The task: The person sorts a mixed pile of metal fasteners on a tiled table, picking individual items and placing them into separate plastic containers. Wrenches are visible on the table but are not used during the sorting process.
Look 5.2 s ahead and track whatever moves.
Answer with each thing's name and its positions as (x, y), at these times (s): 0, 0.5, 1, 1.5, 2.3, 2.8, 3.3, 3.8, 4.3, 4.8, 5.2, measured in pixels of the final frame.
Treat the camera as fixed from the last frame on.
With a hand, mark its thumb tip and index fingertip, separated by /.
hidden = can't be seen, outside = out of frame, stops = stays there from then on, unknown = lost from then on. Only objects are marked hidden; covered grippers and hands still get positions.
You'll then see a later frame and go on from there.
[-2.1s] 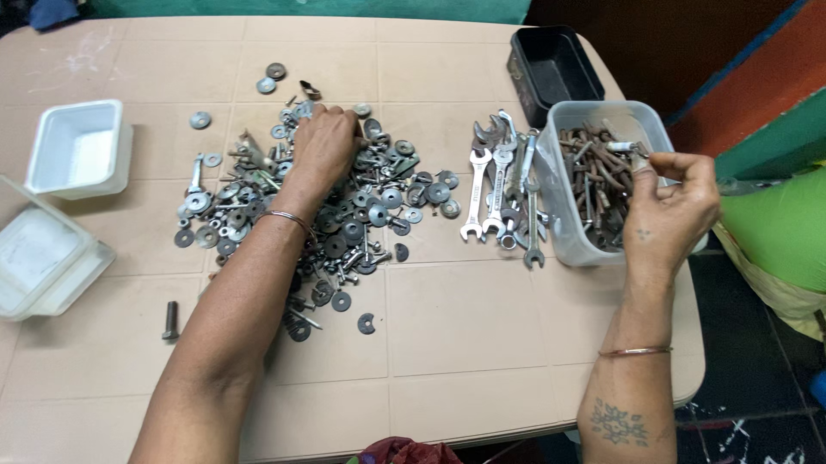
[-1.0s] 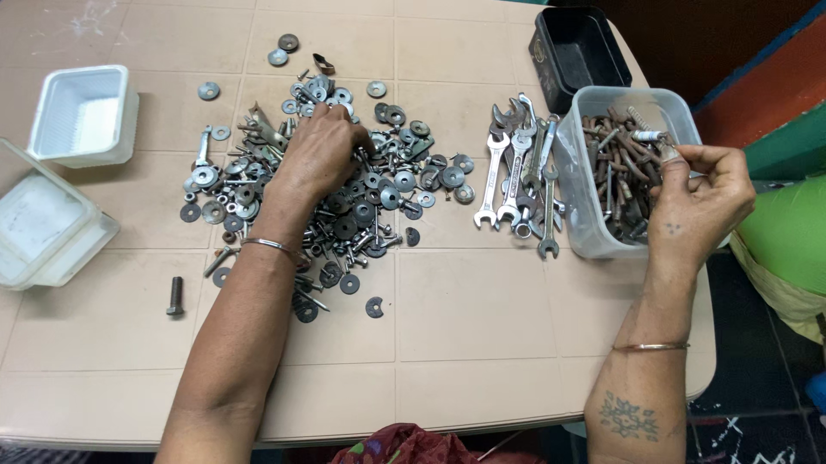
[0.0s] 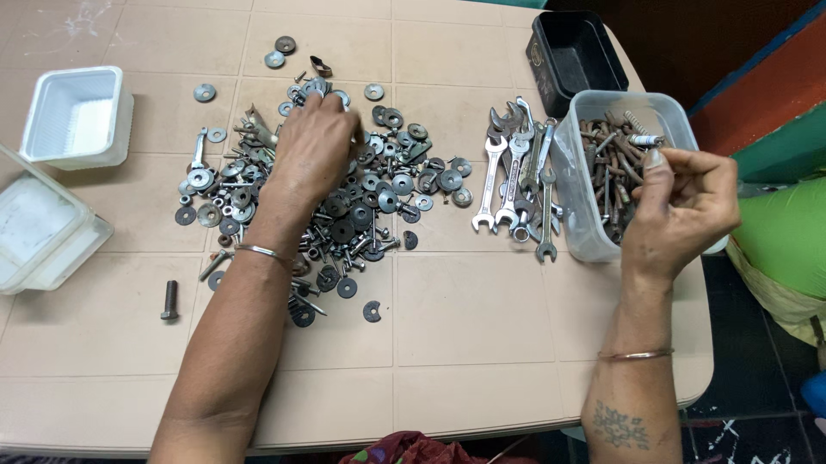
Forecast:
small silver screw: hidden (486, 194) (672, 142) hidden hidden hidden hidden hidden hidden hidden hidden
small silver screw: hidden hidden hidden hidden (491, 179) (602, 147) (667, 153) (670, 151) (636, 147) hidden hidden
small silver screw: hidden hidden hidden hidden hidden hidden hidden hidden (426, 129) (485, 187) (487, 191)
left hand: (348, 145)/(346, 141) (481, 193)/(474, 176) (405, 147)/(395, 132) (406, 159)/(395, 137) (479, 177)/(477, 171) (400, 132)/(398, 122) (373, 147)/(361, 136) (373, 130)/(370, 128) (427, 128)/(424, 121) (479, 178)/(479, 175) (483, 181)/(481, 178)
right hand: (657, 155)/(660, 163) (503, 193)/(509, 178) (685, 156)/(695, 154) (700, 183)/(701, 173) (507, 194)/(514, 181) (611, 163)/(617, 165) (675, 171)/(678, 170) (681, 166)/(683, 167) (645, 156)/(652, 163) (494, 198)/(494, 190) (490, 207)/(503, 194)

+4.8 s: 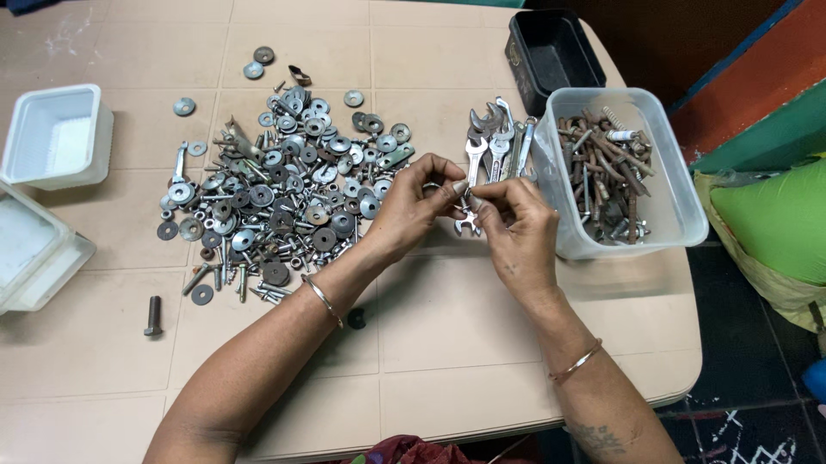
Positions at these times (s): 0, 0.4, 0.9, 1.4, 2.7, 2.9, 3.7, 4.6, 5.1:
black plastic container: (555, 55) (555, 55) (555, 55) (555, 55) (555, 55) (555, 55) (425, 43) (452, 66) (452, 71)
small silver screw: (466, 192) (469, 196) (517, 166) hidden hidden hidden hidden hidden hidden
left hand: (460, 183)/(461, 180) (465, 186)/(464, 183) (452, 195)/(453, 172) (425, 178)/(424, 158) (418, 175)/(417, 156) (420, 175)/(418, 156) (418, 177)/(418, 158) (415, 175)/(417, 155) (404, 173)/(408, 143)
right hand: (475, 202)/(475, 195) (472, 211)/(483, 198) (523, 172)/(526, 162) (551, 53)/(554, 48) (458, 135)/(475, 114) (499, 83)/(510, 60) (468, 89)/(456, 76) (489, 97)/(480, 92) (478, 127)/(471, 100)

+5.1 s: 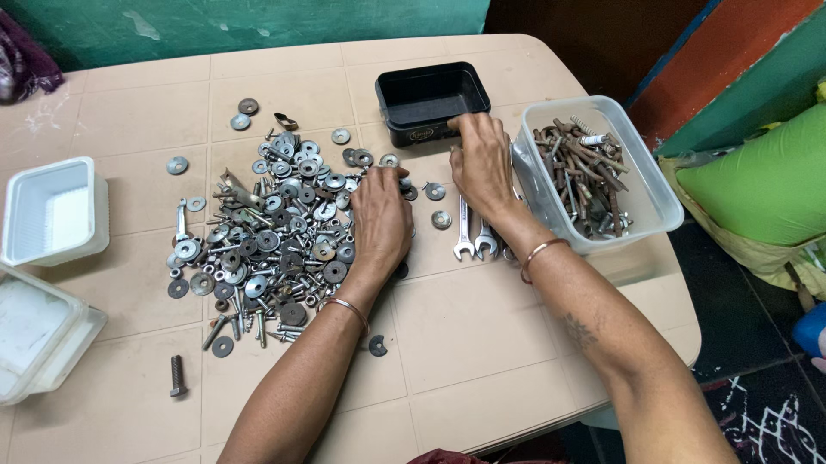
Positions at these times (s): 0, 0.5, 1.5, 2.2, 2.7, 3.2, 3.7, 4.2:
black plastic container: (432, 102) (432, 102) (432, 102) (432, 102) (432, 102) (432, 102) (437, 91) (447, 113)
thin metal screw: hidden hidden hidden (399, 159) (406, 177) (451, 182) (473, 160) (465, 150)
left hand: (401, 200)/(400, 171) (404, 199)/(404, 185) (367, 181)/(357, 170) (395, 165)/(395, 148) (412, 186)/(409, 171) (415, 157)/(402, 128) (412, 138)/(409, 125) (400, 151)/(403, 145)
right hand: (463, 147)/(453, 123) (459, 192)/(455, 176) (453, 197)/(452, 180) (433, 187)/(440, 162) (414, 206)/(416, 183) (445, 182)/(449, 174) (478, 164)/(478, 157) (471, 157)/(484, 129)

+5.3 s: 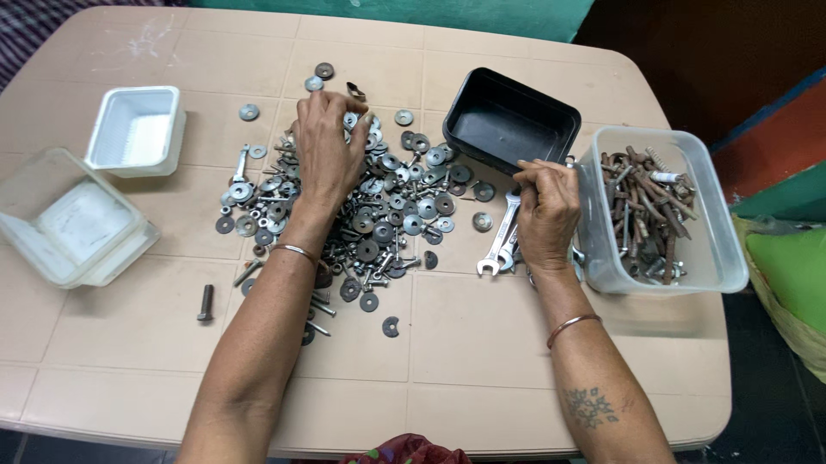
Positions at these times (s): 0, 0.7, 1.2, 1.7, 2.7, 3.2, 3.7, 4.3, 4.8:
black plastic container: (512, 121) (504, 109) (492, 112) stops
small metal bolt: hidden hidden (412, 136) (438, 168) hidden hidden hidden hidden hidden
left hand: (367, 121)/(359, 113) (428, 171)/(424, 162) (407, 144)/(406, 136) (433, 171)/(431, 164) (409, 156)/(405, 143) (449, 192)/(428, 174) (448, 174)/(439, 164) (437, 146)/(433, 136) (414, 166)/(411, 154)
right hand: (522, 177)/(518, 176) (504, 167)/(496, 146) (493, 173)/(498, 150) (444, 179)/(444, 156) (492, 161)/(504, 136) (494, 159)/(499, 140) (492, 160)/(491, 148) (477, 154)/(482, 149) (516, 142)/(522, 135)

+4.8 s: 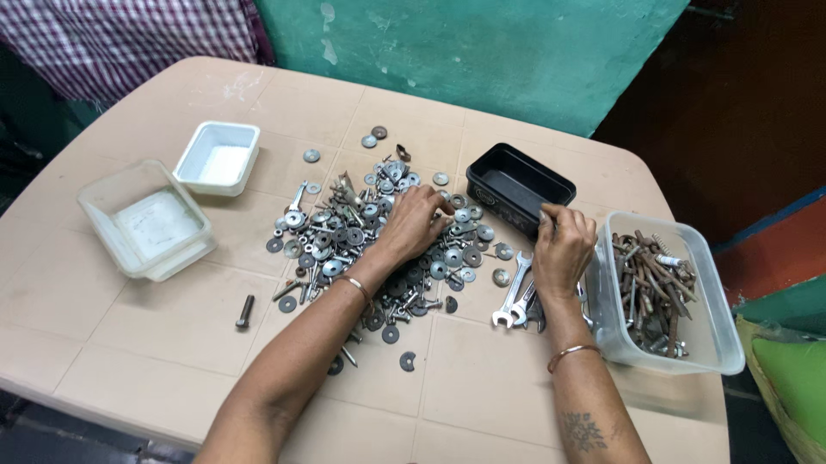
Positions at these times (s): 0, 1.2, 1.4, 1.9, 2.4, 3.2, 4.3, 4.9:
flat greenish metal bracket: hidden (490, 230) (490, 227) (486, 283) stops
silver bolt: hidden hidden hidden hidden hidden hidden (476, 225) (539, 204)
left hand: (450, 223)/(448, 212) (479, 221)/(474, 216) (486, 225)/(481, 218) (448, 216)/(456, 207) (435, 228)/(432, 228) (472, 227)/(472, 225) (468, 229)/(459, 218) (451, 235)/(444, 225)
right hand: (539, 214)/(544, 209) (504, 239)/(512, 216) (503, 236)/(500, 228) (505, 249)/(498, 245) (512, 239)/(507, 232) (481, 232)/(478, 223) (489, 226)/(493, 213) (546, 207)/(544, 204)

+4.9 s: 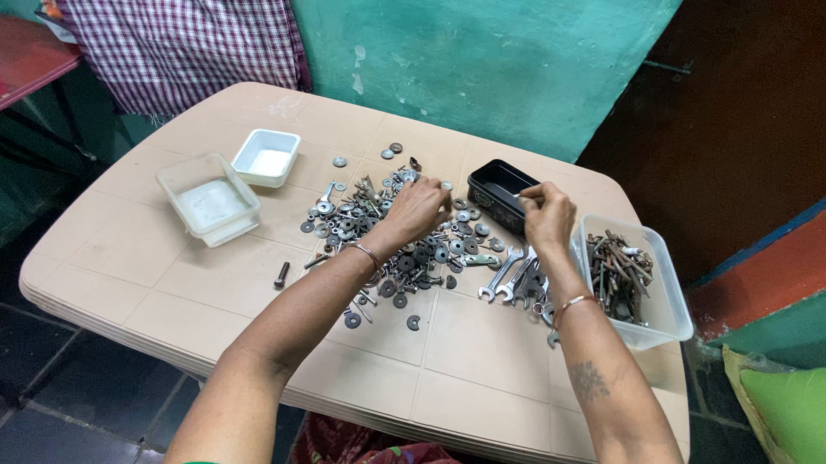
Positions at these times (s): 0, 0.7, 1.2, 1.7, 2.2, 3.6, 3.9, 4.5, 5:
small metal screw: hidden hidden (474, 209) (534, 193) hidden hidden hidden hidden hidden
left hand: (449, 217)/(443, 209) (444, 225)/(439, 222) (471, 210)/(466, 207) (430, 225)/(429, 228) (436, 224)/(430, 217) (454, 230)/(452, 227) (452, 223)/(448, 219) (427, 226)/(423, 217) (419, 233)/(416, 225)
right hand: (525, 198)/(523, 196) (523, 200)/(522, 193) (479, 208)/(477, 205) (537, 195)/(538, 191) (517, 203)/(518, 198) (522, 204)/(521, 202) (490, 210)/(491, 206) (508, 187)/(505, 185) (512, 198)/(509, 191)

